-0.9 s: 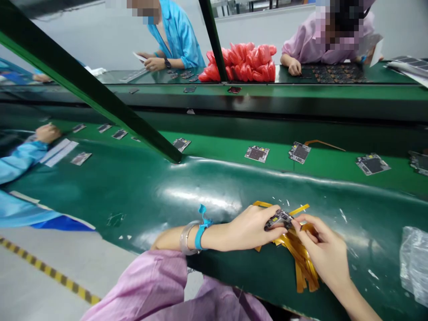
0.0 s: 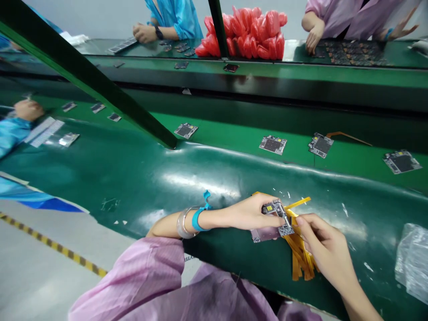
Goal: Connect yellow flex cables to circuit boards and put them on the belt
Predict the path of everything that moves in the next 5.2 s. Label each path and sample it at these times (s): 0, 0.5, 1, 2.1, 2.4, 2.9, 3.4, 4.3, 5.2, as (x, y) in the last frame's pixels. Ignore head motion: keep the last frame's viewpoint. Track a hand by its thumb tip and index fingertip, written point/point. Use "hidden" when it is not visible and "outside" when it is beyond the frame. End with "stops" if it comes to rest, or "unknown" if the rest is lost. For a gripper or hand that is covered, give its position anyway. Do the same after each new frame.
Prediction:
circuit board: (274, 222) (274, 221) (275, 214) (262, 223) (262, 226) (262, 225) (262, 224) (312, 134) (312, 134)
circuit board: (102, 112) (102, 112) (102, 112) (102, 112) (102, 112) (102, 112) (102, 112) (102, 112) (203, 116)
yellow flex cable: (298, 223) (302, 222) (300, 220) (279, 221) (281, 223) (282, 225) (284, 225) (330, 114) (330, 114)
left hand: (286, 223)/(282, 222) (288, 221)/(285, 220) (288, 220)/(286, 220) (283, 229)/(276, 226) (282, 234)/(275, 231) (284, 236)/(286, 232) (285, 225)/(278, 227) (235, 133)/(237, 121) (212, 130)/(208, 124)
right hand: (297, 221)/(293, 230) (291, 224)/(290, 223) (293, 222)/(293, 222) (293, 226)/(293, 239) (291, 233)/(291, 246) (290, 231)/(289, 243) (297, 227)/(293, 245) (263, 210)/(256, 208) (304, 203)/(305, 197)

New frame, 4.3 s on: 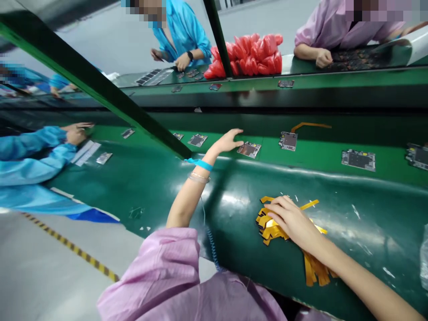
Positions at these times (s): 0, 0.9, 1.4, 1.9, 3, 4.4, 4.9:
circuit board: (197, 140) (215, 132) (283, 216) (276, 226) (270, 231) (257, 138) (257, 138)
circuit board: (177, 136) (177, 136) (177, 136) (177, 136) (177, 136) (177, 136) (221, 142)
yellow flex cable: hidden (309, 214) (307, 216) (297, 218) (280, 214) (273, 125) (273, 125)
yellow flex cable: hidden hidden hidden hidden hidden (278, 209) (311, 207)
left hand: (242, 143)/(243, 132) (221, 141)/(217, 137) (294, 227)/(277, 220) (297, 224)/(289, 219) (288, 237)/(279, 235) (216, 142)/(220, 129) (229, 148)/(231, 139)
right hand: (272, 214)/(265, 212) (308, 204)/(309, 198) (300, 216)/(300, 219) (307, 225)/(305, 216) (289, 232)/(302, 247) (270, 206)/(272, 214) (302, 210)/(302, 202)

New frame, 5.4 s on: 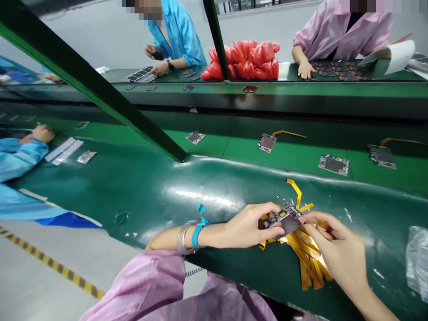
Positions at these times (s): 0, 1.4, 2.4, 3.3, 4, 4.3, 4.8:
circuit board: (284, 221) (272, 232) (275, 176) (293, 143) stops
circuit board: (137, 137) (137, 137) (137, 137) hidden (202, 138) (237, 145) (266, 175)
yellow flex cable: (317, 223) (287, 222) (301, 166) (313, 131) stops
yellow flex cable: (299, 194) (299, 194) (299, 194) (300, 201) stops
left hand: (285, 233)/(283, 220) (291, 240)/(283, 235) (279, 168)/(275, 173) unknown
right hand: (305, 222)/(303, 222) (297, 238)/(301, 256) (318, 210)/(310, 206) (297, 187)/(292, 184) (291, 188)/(289, 187) stops

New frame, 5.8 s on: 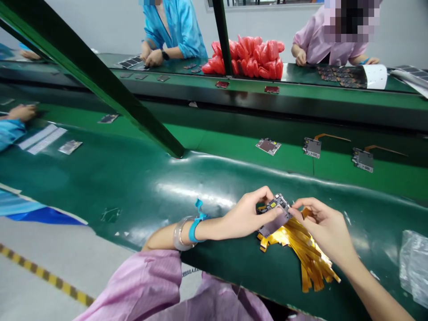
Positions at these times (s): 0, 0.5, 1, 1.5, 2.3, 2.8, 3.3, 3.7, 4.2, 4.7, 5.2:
circuit board: (274, 215) (277, 216) (268, 230) (268, 231) (266, 228) (273, 182) (371, 140) stops
yellow flex cable: (306, 212) (305, 219) (299, 235) (297, 236) (293, 231) (299, 181) (313, 142) stops
yellow flex cable: hidden hidden hidden hidden hidden hidden hidden hidden (281, 204) (308, 211) (350, 251)
left hand: (282, 210)/(270, 207) (284, 218)/(270, 216) (290, 229)/(280, 224) (288, 234)/(284, 228) (288, 239)/(277, 234) (278, 177)/(277, 177) (241, 136)/(242, 134) (245, 141)/(247, 140) (246, 142)/(249, 141) (257, 153)/(260, 153) (256, 155)/(259, 156)
right hand: (292, 213)/(293, 214) (292, 218)/(291, 221) (296, 228)/(303, 249) (293, 231)/(301, 251) (286, 234)/(290, 251) (325, 208)/(310, 207) (271, 211)/(265, 211) (269, 203)/(270, 211) (274, 200)/(274, 206) (312, 206)/(308, 206) (335, 204)/(333, 203)

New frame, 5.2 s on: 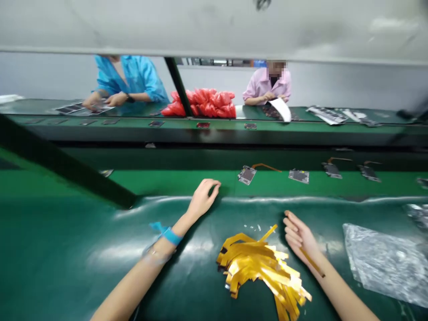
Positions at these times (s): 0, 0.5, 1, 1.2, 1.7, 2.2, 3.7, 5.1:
circuit board: (106, 173) (106, 173) (106, 173) (106, 173) (106, 173) (106, 173) (106, 173) (230, 266)
yellow flex cable: (309, 259) (294, 254) (288, 236) (287, 236) (287, 237) (289, 246) (290, 251) (276, 259)
left hand: (217, 187)/(221, 187) (216, 188)/(217, 187) (219, 192)/(220, 191) (220, 193)/(221, 194) (220, 194)/(221, 196) (219, 195)/(220, 198) (210, 187)/(215, 186) (252, 265)/(248, 268)
right hand: (289, 216)/(289, 216) (288, 217)/(288, 219) (284, 219)/(285, 219) (283, 220)/(283, 219) (283, 220)/(283, 220) (283, 219)/(282, 219) (284, 219)/(282, 218) (266, 263)/(263, 262)

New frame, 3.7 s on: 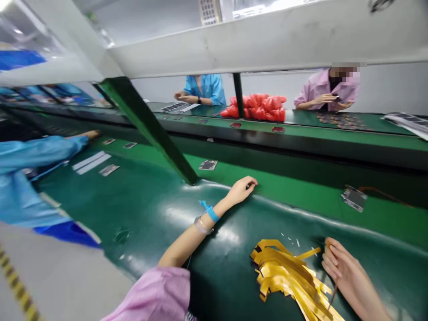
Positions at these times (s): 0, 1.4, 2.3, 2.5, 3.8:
circuit board: (208, 165) (286, 274) (277, 285) (277, 286) (273, 274)
yellow flex cable: (334, 289) (316, 288) (312, 308) (311, 310) (302, 278)
left hand: (251, 186)/(255, 186) (289, 280)/(282, 281) (297, 298)/(288, 295) (297, 299)/(286, 296) (292, 261)/(282, 283)
right hand: (331, 247)/(327, 245) (303, 286)/(299, 284) (305, 285)/(313, 318) (302, 291)/(309, 320) (297, 282)/(290, 285)

